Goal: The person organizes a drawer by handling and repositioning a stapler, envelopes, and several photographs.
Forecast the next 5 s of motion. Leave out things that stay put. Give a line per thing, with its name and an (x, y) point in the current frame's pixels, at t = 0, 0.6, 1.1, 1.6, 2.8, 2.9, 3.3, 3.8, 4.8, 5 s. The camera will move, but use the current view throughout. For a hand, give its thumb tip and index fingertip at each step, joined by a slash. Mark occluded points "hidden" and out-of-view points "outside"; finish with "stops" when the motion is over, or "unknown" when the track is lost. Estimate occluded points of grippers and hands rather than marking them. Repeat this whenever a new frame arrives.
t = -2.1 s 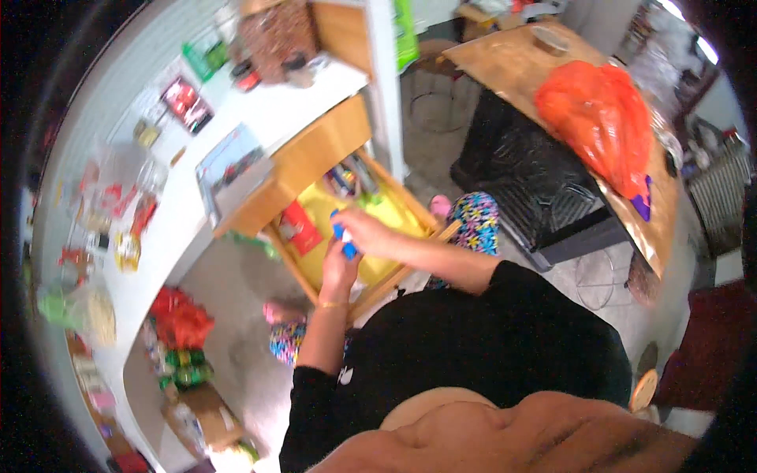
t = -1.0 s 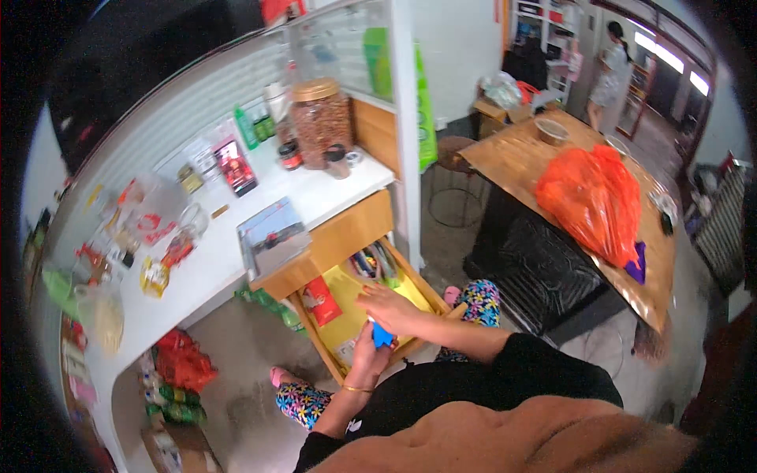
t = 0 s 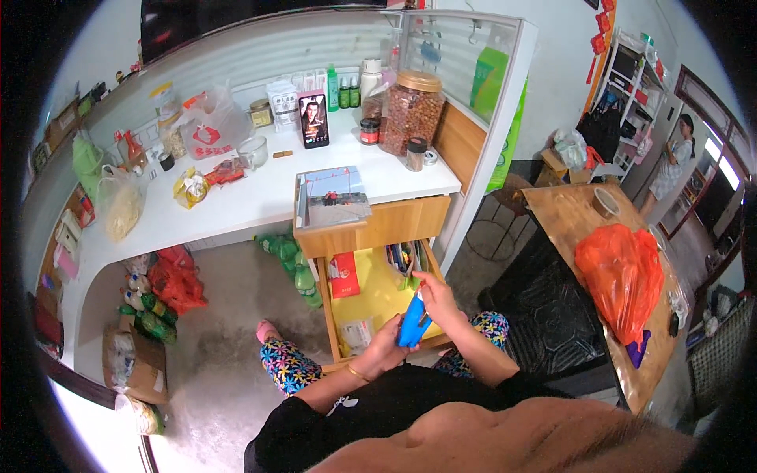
blue stapler: (413, 322) (411, 324) (400, 314) (404, 310) (404, 312) (403, 330) (403, 305) (399, 303) (409, 331) (403, 334)
left hand: (401, 315)/(417, 320) (408, 317)/(418, 321) (391, 313)/(405, 307) (388, 315)/(402, 308) (386, 316)/(402, 311) (396, 315)/(413, 312) (394, 309)/(411, 305) (385, 307)/(398, 300) (400, 317)/(418, 322) (396, 313)/(415, 316)
right hand: (422, 286)/(415, 274) (420, 290)/(412, 278) (401, 329)/(388, 312) (394, 330)/(378, 316) (388, 341)/(372, 327) (394, 318)/(383, 300) (388, 332)/(373, 317) (390, 328)/(377, 311) (411, 299)/(401, 289) (401, 309)/(389, 298)

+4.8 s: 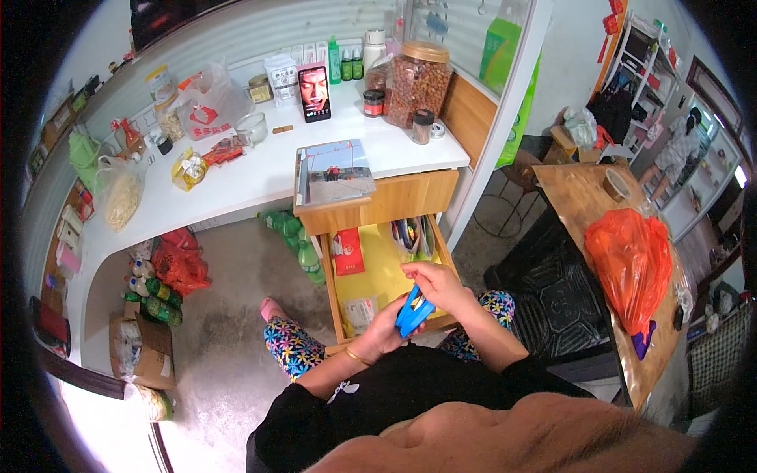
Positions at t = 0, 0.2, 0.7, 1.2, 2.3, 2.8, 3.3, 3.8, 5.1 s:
blue stapler: (414, 312) (409, 315) (413, 313) (399, 307) (399, 302) (404, 297) (390, 284) (390, 274) (377, 279)
left hand: (405, 298)/(424, 303) (402, 293)/(421, 296) (403, 294)/(420, 293) (392, 291)/(410, 287) (395, 295)/(409, 294) (398, 287)/(413, 290) (379, 281)/(393, 278) (372, 286)/(390, 281) (369, 280)/(385, 272)
right hand: (417, 279)/(406, 268) (407, 290)/(395, 278) (405, 276)/(394, 260) (394, 297)/(378, 280) (405, 282)/(396, 263) (415, 273)/(407, 254) (394, 300)/(381, 282) (383, 309)/(369, 291) (380, 303)/(370, 282)

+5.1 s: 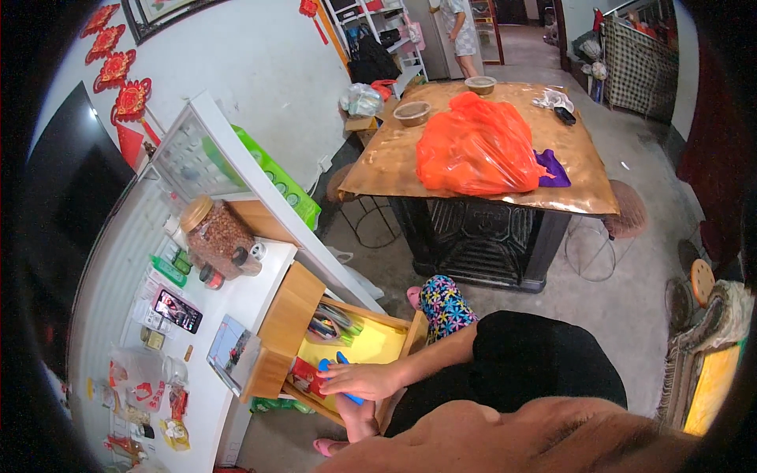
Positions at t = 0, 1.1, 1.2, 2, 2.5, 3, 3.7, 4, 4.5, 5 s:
blue stapler: (339, 377) (343, 375) (360, 377) (354, 383) (348, 380) (322, 357) (318, 344) stops
small pink and white staple box: hidden hidden hidden hidden hidden hidden hidden hidden (314, 382) (330, 375)
left hand: (334, 385)/(337, 368) (322, 373)/(337, 356) (329, 373)/(344, 355) (337, 383)/(349, 368) (335, 383)/(353, 373) (323, 355)/(324, 357) (323, 353)/(313, 347) (317, 394)/(303, 387) (335, 382)/(311, 378) (330, 382)/(322, 373)
right hand: (345, 397)/(324, 392) (342, 386)/(318, 373) (334, 362)/(314, 349) (343, 370)/(326, 365) (362, 347)/(352, 344) (384, 365)/(374, 366) (392, 357)/(383, 357) (382, 366)/(373, 366) (381, 360)/(373, 361) (367, 352)/(355, 352)

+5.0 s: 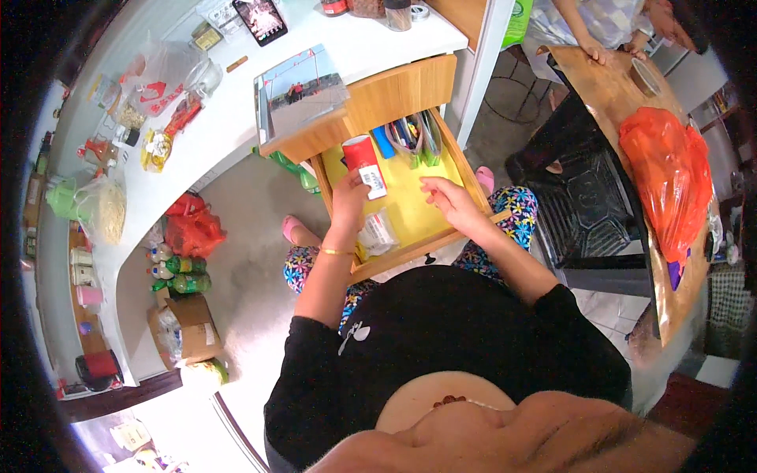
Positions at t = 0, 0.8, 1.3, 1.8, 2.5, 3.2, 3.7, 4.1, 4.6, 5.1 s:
small pink and white staple box: (373, 182) hidden hidden (416, 227) (427, 222) (397, 191) (412, 195) (403, 189) (403, 204) (418, 224)
crumpled white tissue: hidden hidden hidden hidden hidden (407, 220) (638, 173) (394, 198) (418, 199) (427, 217)
left hand: (367, 189)/(367, 173) (386, 198)/(401, 180) (392, 195)/(415, 181) (401, 197)/(423, 183) (413, 204)/(434, 196) (386, 185)/(408, 184) (401, 179)/(417, 170) (393, 188)/(416, 181) (392, 190)/(408, 187) (411, 204)/(431, 202)
right hand: (434, 198)/(423, 186) (396, 228)/(386, 194) (398, 206)/(389, 173) (405, 198)/(398, 164) (425, 181)/(418, 158) (413, 219)/(399, 201) (641, 185)/(653, 171) (400, 227)/(388, 215) (421, 210)/(413, 197) (425, 201)/(417, 191)

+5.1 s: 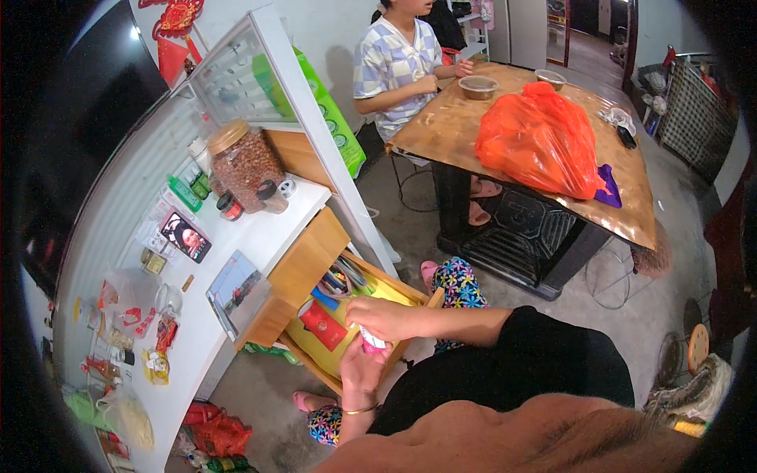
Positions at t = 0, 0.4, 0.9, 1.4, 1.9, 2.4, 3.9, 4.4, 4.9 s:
small pink and white staple box: (371, 345) (338, 329) (334, 330) (330, 330) (328, 334) (335, 327) (327, 328) (345, 320) (345, 313)
crumpled white tissue: (371, 337) (335, 340) hidden hidden hidden hidden (348, 345) (378, 311) (379, 314)
left hand: (357, 334)/(371, 324) (333, 338)/(343, 325) (333, 338)/(341, 326) (327, 337)/(340, 324) (329, 341)/(339, 327) (334, 337)/(344, 324) (333, 340)/(339, 328) (347, 320)/(350, 319) (346, 318)/(345, 318)
right hand: (364, 326)/(352, 323) (364, 361)/(343, 357) (363, 356)/(343, 353) (363, 355)/(342, 350) (363, 358)/(340, 358) (361, 350)/(341, 348) (360, 338)/(343, 340) (382, 309)/(371, 307) (381, 312)/(371, 312)

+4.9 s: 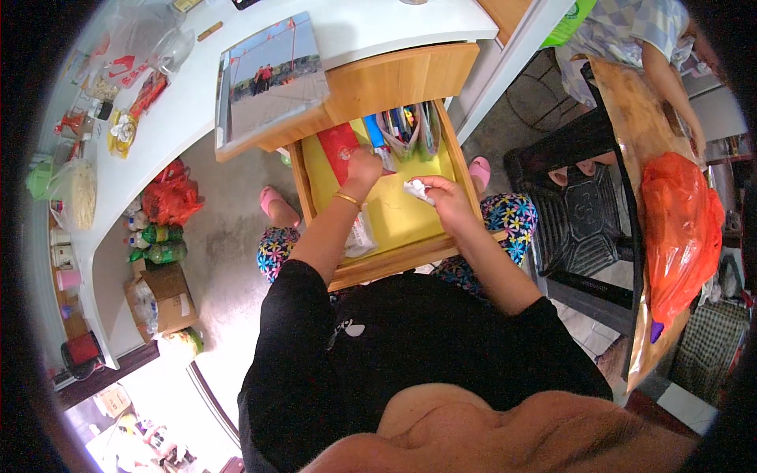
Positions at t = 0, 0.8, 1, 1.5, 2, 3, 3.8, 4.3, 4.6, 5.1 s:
crumpled white tissue: (419, 190) (420, 185) (419, 178) (368, 218) (383, 224) (372, 274) (342, 240) (341, 260) (365, 254) (396, 245)
red envelope: (342, 150) (338, 164) (348, 179) (355, 208) (375, 230) (345, 236) (333, 273) (318, 275) (320, 258) (339, 255)
left hand: (376, 158)/(373, 156) (344, 165)/(337, 156) (355, 188)/(349, 171) (376, 225)/(367, 192) (390, 246)/(388, 204) (335, 197)/(352, 187) (338, 219)/(365, 202) (320, 219)/(350, 197) (300, 208)/(323, 193) (310, 206)/(329, 176)
right hand: (423, 191)/(413, 182) (426, 185)/(416, 175) (426, 181)/(414, 169) (391, 245)/(370, 230) (400, 239)/(381, 223) (392, 270)/(365, 269) (358, 257)/(339, 244) (354, 275)/(332, 244) (359, 269)/(348, 230) (396, 241)/(382, 223)

